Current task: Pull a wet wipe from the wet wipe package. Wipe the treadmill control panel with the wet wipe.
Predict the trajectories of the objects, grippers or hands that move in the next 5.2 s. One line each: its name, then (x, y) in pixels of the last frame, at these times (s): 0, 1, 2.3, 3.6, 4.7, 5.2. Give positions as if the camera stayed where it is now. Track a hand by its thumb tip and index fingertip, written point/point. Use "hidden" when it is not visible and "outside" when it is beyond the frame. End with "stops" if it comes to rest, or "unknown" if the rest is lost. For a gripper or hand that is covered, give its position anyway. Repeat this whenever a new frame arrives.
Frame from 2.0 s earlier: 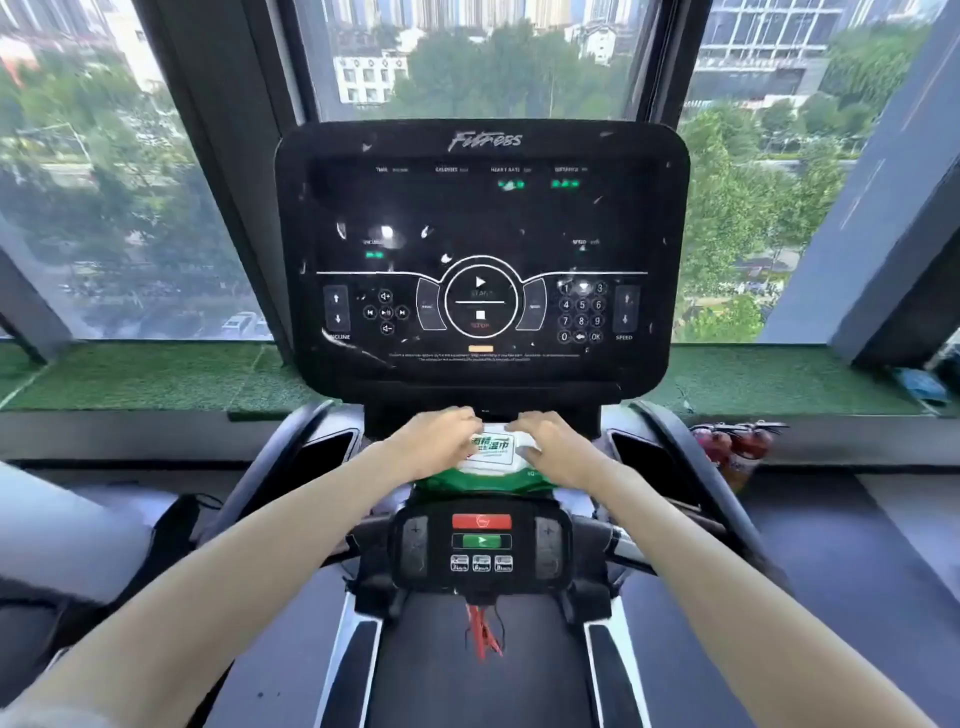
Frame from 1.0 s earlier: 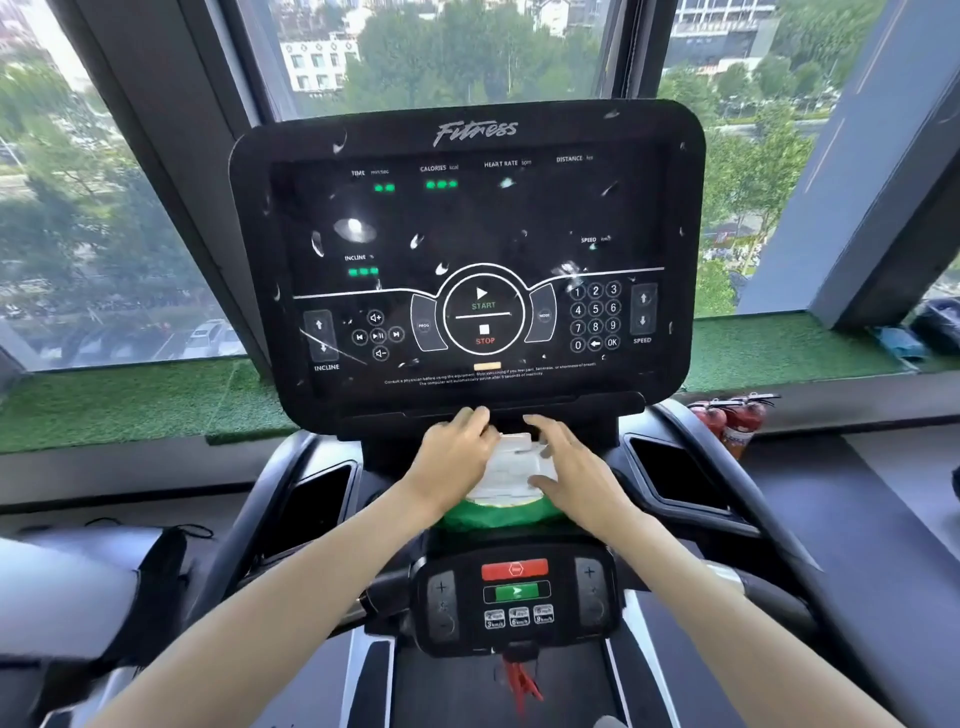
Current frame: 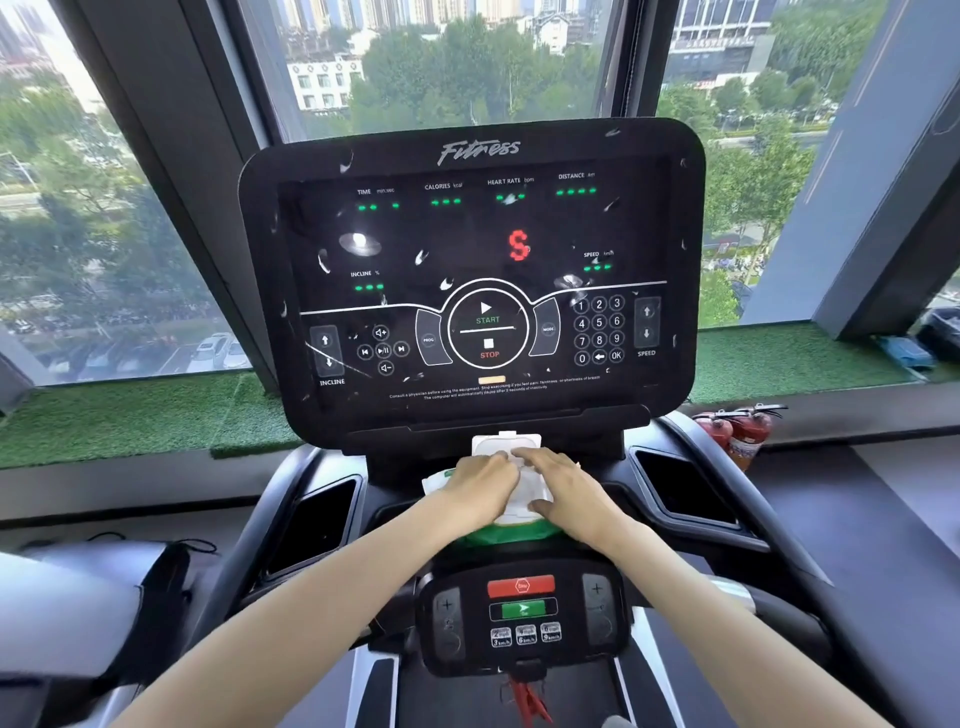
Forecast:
white wet wipe: hidden hidden (508, 475) (579, 496) (508, 374) (497, 395)
left hand: (482, 483)/(494, 476) (500, 491)/(488, 486) (491, 466)/(486, 469) (510, 512)/(516, 493) (503, 369)/(494, 364) (432, 321)/(407, 280)
right hand: (531, 504)/(514, 447) (523, 499)/(504, 442) (504, 501)/(503, 451) (565, 472)/(566, 474) (511, 352)/(503, 351) (481, 335)/(494, 353)

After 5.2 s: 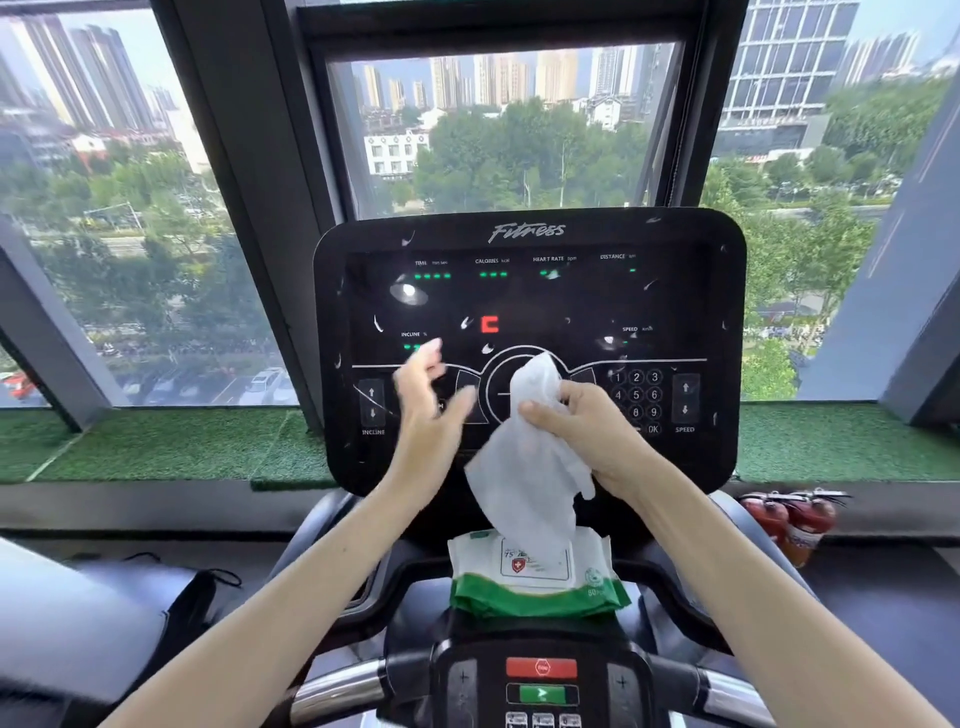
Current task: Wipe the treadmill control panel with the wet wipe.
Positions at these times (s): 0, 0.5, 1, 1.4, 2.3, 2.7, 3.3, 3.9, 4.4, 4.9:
white wet wipe: (528, 462) (505, 445) (526, 461) (537, 464) (499, 422) (450, 426) (396, 359) (341, 221) (429, 231) (414, 231)
left hand: (471, 385)/(451, 346) (508, 393)/(515, 397) (467, 451)/(472, 442) (467, 444)/(462, 443) (477, 436)/(498, 413) (416, 400)/(439, 395) (411, 367)/(401, 341) (337, 246)/(343, 223) (413, 270)/(435, 231) (396, 275)/(415, 239)
right hand: (517, 402)/(528, 419) (572, 389)/(498, 429) (561, 436)/(560, 428) (572, 420)/(582, 421) (523, 439)/(508, 413) (499, 382)/(465, 387) (408, 348)/(396, 339) (421, 277)/(442, 232) (437, 284)/(457, 235) (442, 287)/(460, 239)

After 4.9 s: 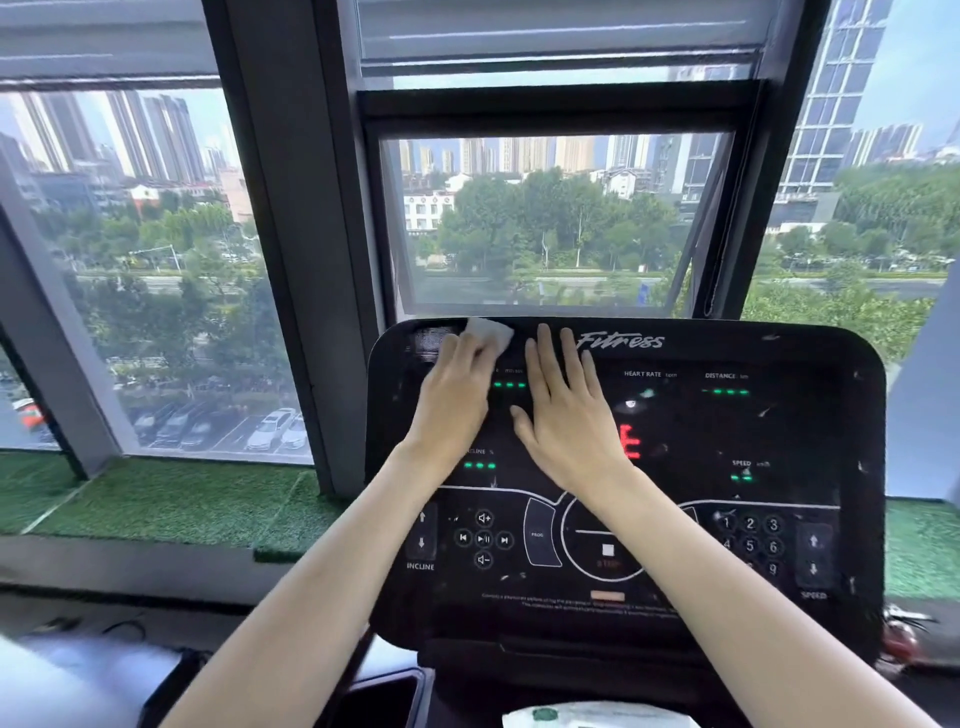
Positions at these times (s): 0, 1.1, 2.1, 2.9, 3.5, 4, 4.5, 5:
white wet wipe: (487, 335) (408, 334) (396, 365) (403, 478) (390, 435) (389, 489) (398, 554) (407, 557)
left hand: (462, 382)/(487, 343) (386, 348)/(403, 337) (366, 386)/(390, 372) (372, 488)/(395, 478) (367, 449)/(386, 440) (363, 495)/(384, 493) (366, 558)/(397, 553) (369, 566)/(397, 559)
right hand: (518, 402)/(538, 345) (445, 461)/(460, 401) (450, 456)/(465, 407) (446, 461)/(464, 407) (433, 518)/(452, 460) (439, 516)/(452, 462) (446, 513)/(454, 460) (450, 517)/(454, 460)

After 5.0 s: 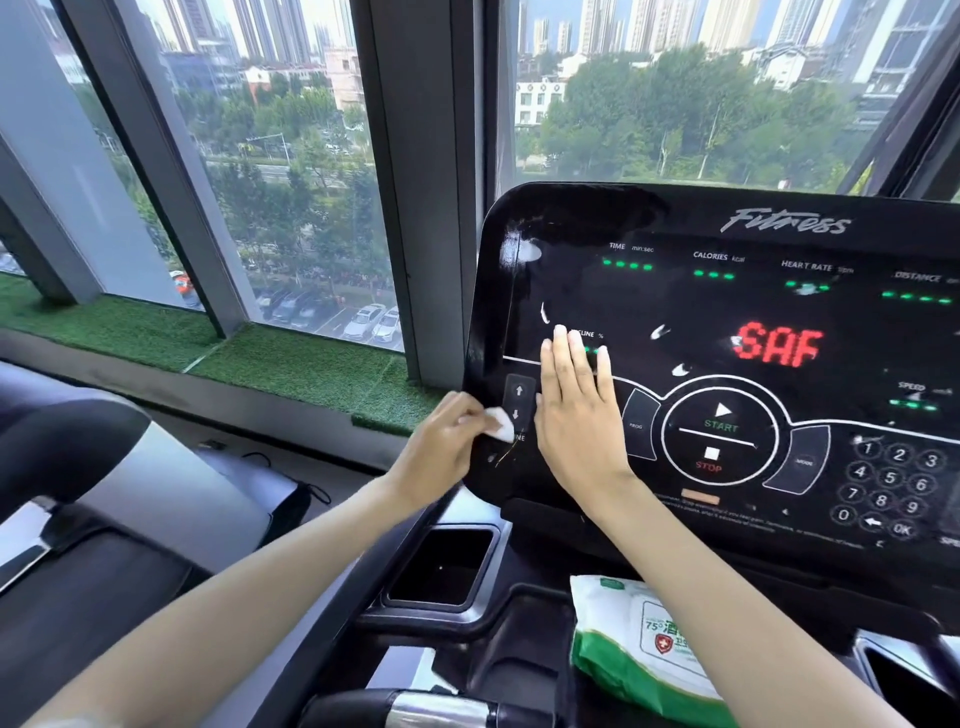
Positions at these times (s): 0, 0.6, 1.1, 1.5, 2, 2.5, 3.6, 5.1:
white wet wipe: (499, 425) (503, 469) (471, 429) (493, 457) (492, 466) (482, 462) (537, 188) (632, 184)
left hand: (464, 426)/(490, 425) (474, 476)/(498, 471) (447, 449)/(468, 437) (467, 475)/(491, 461) (461, 482)/(484, 470) (464, 478)/(483, 465) (529, 229)/(556, 185) (626, 232)/(652, 167)
right hand: (547, 395)/(558, 339) (552, 397)/(559, 339) (534, 495)/(535, 447) (534, 545)/(524, 515) (539, 541)/(530, 534) (538, 531)/(524, 520) (635, 319)/(661, 281) (729, 294)/(775, 241)

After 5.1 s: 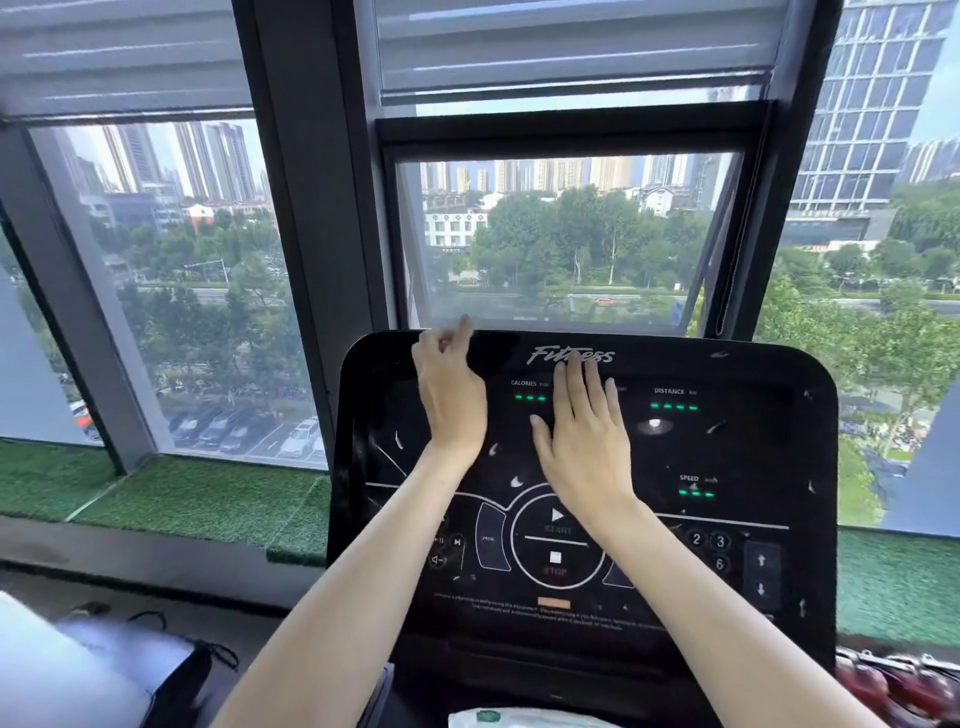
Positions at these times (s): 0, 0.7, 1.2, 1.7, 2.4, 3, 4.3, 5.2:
white wet wipe: (454, 332) (514, 334) (501, 329) (594, 339) (600, 338) (663, 348) (682, 330) (805, 361)
left hand: (456, 368)/(468, 319) (511, 373)/(534, 322) (498, 370)/(517, 319) (573, 374)/(611, 328) (583, 367)/(608, 318) (642, 374)/(674, 333) (683, 359)/(704, 324) (760, 392)/(824, 357)
right hand: (541, 414)/(570, 369) (602, 408)/(627, 360) (616, 409)/(641, 357) (623, 419)/(641, 366) (702, 413)/(739, 364) (708, 417)/(741, 367) (780, 437)/(775, 379) (818, 495)/(818, 433)

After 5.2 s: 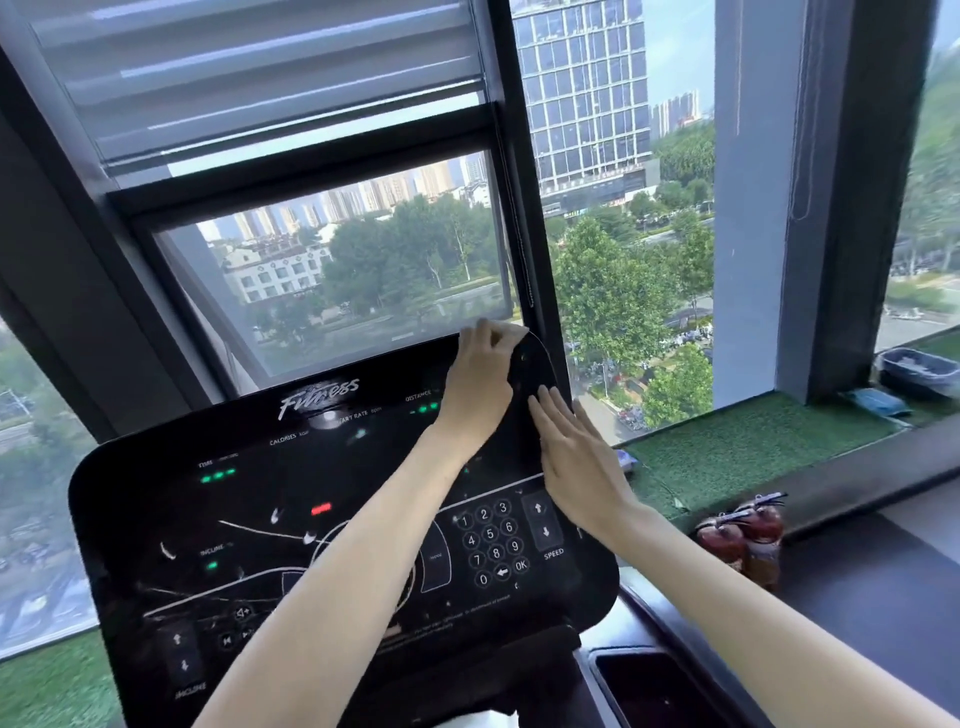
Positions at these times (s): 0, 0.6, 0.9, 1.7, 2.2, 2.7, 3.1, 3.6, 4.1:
white wet wipe: (509, 333) (550, 367) (553, 374) (551, 362) (560, 396) (590, 453) (599, 487) (606, 504) (593, 497)
left hand: (487, 371)/(521, 325) (518, 381)/(561, 357) (527, 388)/(570, 364) (520, 392)/(555, 362) (527, 414)/(575, 389) (560, 465)/(599, 451) (560, 498)/(602, 482) (564, 530)/(606, 508) (559, 532)/(598, 501)
right hand: (552, 438)/(536, 389) (557, 443)/(537, 391) (557, 445)/(537, 392) (603, 522)/(573, 480) (600, 526)/(574, 477) (607, 525)/(581, 479) (641, 627)/(613, 613) (642, 633)/(618, 624) (641, 633)/(617, 629)

